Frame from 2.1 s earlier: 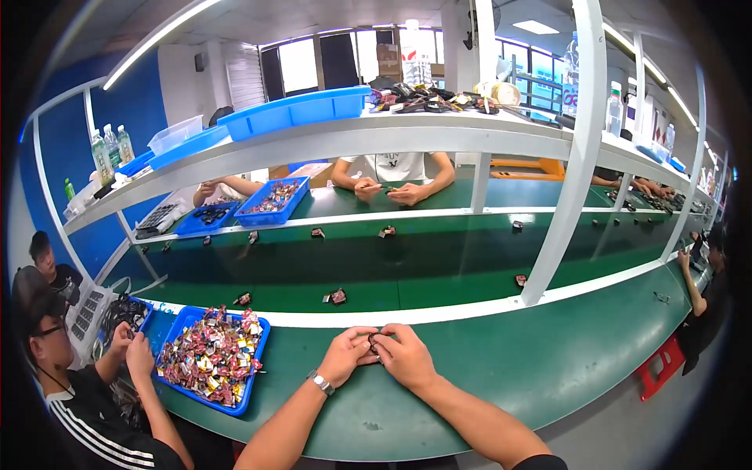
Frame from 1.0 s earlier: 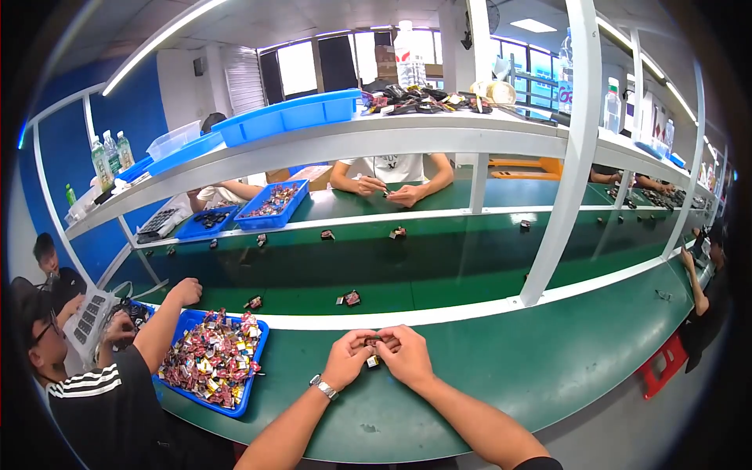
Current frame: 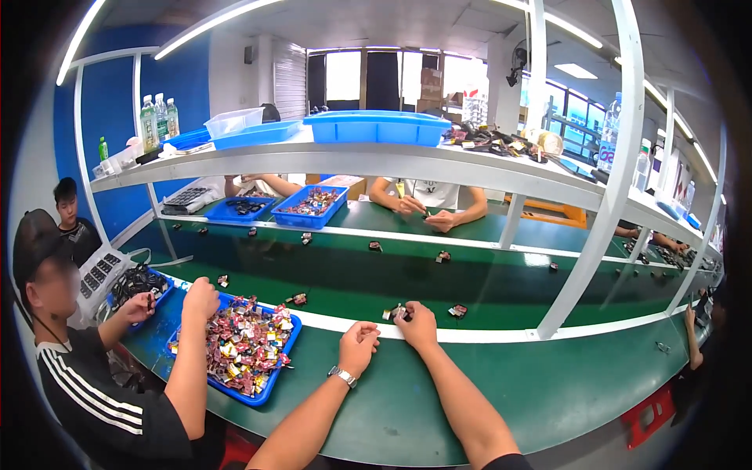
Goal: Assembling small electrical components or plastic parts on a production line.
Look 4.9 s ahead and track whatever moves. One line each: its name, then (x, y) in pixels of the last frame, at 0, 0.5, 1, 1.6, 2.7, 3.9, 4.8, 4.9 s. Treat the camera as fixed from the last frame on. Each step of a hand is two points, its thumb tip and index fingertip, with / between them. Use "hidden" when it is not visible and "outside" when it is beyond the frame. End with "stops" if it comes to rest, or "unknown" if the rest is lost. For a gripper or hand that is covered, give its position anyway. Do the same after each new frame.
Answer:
small black module with red circuit board and wires: (401, 313) (411, 360) (412, 354) (419, 355) (424, 357) (430, 351) (422, 354) (421, 353)
left hand: (375, 332)/(376, 327) (391, 352)/(402, 345) (394, 351)/(402, 344) (396, 363)/(403, 349) (392, 354)/(398, 347) stops
right hand: (396, 321)/(409, 308) (404, 369)/(399, 346) (404, 366)/(402, 355) (405, 363)/(404, 360) (400, 363)/(398, 356) (401, 359)/(401, 350) stops

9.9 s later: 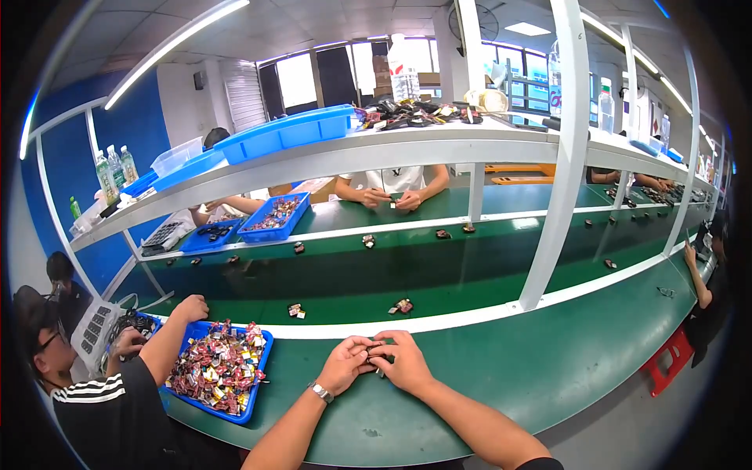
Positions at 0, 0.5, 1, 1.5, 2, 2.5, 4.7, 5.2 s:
small black module with red circuit board and wires: (376, 354) (371, 351) (373, 349) (369, 349) (367, 348) (367, 350) (400, 307) (400, 307)
small black module with red circuit board and wires: (403, 307) (403, 307) (403, 307) (403, 307) (403, 307) (403, 307) (403, 307) (375, 355)
left hand: (365, 352)/(369, 344) (366, 351)/(368, 343) (365, 351)/(367, 342) (362, 349)/(364, 339) (363, 348)/(365, 339) (363, 351)/(367, 341) (364, 344)/(367, 337) (359, 338)/(371, 336)
right hand: (373, 361)/(372, 353) (373, 358)/(369, 350) (373, 358)/(369, 350) (372, 357)/(367, 348) (375, 353)/(373, 348) (374, 353)/(371, 347) (478, 300)/(486, 284) (411, 347)/(405, 314)

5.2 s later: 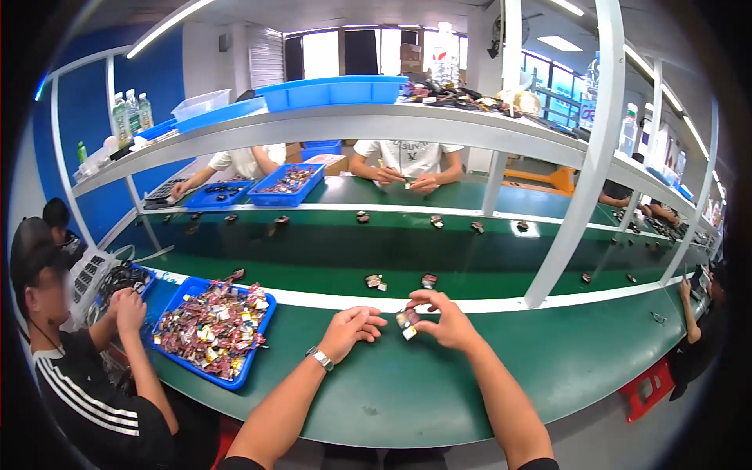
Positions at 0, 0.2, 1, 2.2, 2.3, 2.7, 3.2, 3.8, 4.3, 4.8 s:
small black module with red circuit board and wires: (408, 320) (369, 342) (369, 323) (382, 323) (382, 323) (388, 328) (390, 324) (390, 323) (391, 324) (384, 322)
left hand: (365, 313)/(376, 313) (367, 317)/(383, 320) (374, 323)/(384, 317) (377, 332)/(387, 319) (377, 333)/(388, 319) (378, 332)/(386, 322) (376, 330)/(383, 320) (372, 328)/(380, 319) stops
right hand: (416, 328)/(414, 295) (388, 341)/(380, 309) (386, 328)/(384, 321) (389, 338)/(388, 334) (388, 338)/(387, 333) (386, 341)/(385, 337) (383, 338)/(381, 332) (382, 337)/(378, 327) (383, 336)/(379, 328) (385, 329)/(384, 321)

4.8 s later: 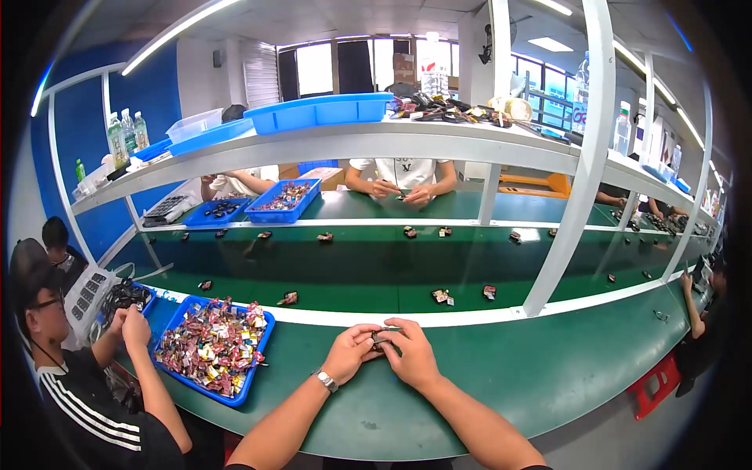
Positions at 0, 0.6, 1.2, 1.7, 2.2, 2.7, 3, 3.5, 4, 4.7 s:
small black module with red circuit board and wires: (380, 340) (373, 342) (377, 343) (386, 343) (398, 342) (426, 306) stops
small black module with red circuit board and wires: (442, 296) (442, 296) (442, 296) (442, 296) (442, 296) (442, 296) (449, 304) (461, 316) (345, 371) (371, 351)
left hand: (372, 339)/(379, 328) (375, 339)/(380, 329) (375, 339)/(380, 330) (376, 341)/(380, 332) (376, 344)/(379, 332) (365, 335)/(370, 333) (364, 337)/(369, 335) (366, 332)/(370, 330) (377, 342)/(387, 342) (380, 342)/(389, 326)
right hand: (385, 343)/(383, 335) (385, 344)/(384, 336) (384, 342)/(384, 337) (385, 339)/(387, 330) (384, 341)/(386, 333) (434, 299)/(440, 296) (456, 293)/(469, 278) (459, 306)/(475, 286) (390, 366)/(385, 326) (393, 347)/(393, 338)

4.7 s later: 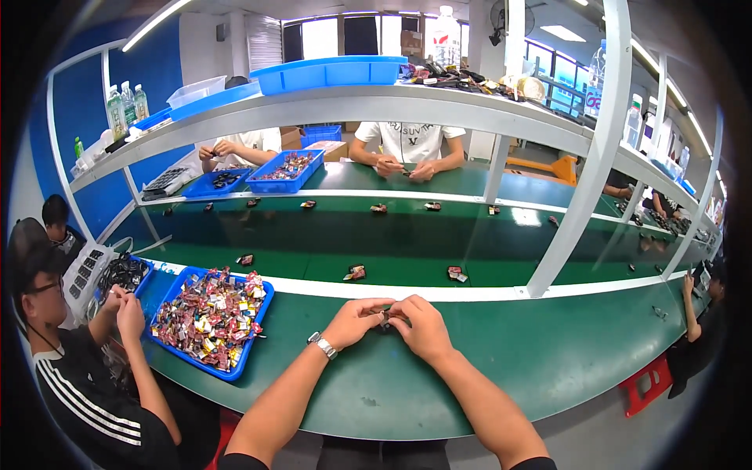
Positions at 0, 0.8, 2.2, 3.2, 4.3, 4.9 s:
small black module with red circuit board and wires: (387, 316) (385, 318) (402, 317) (405, 310) (392, 313) (391, 316)

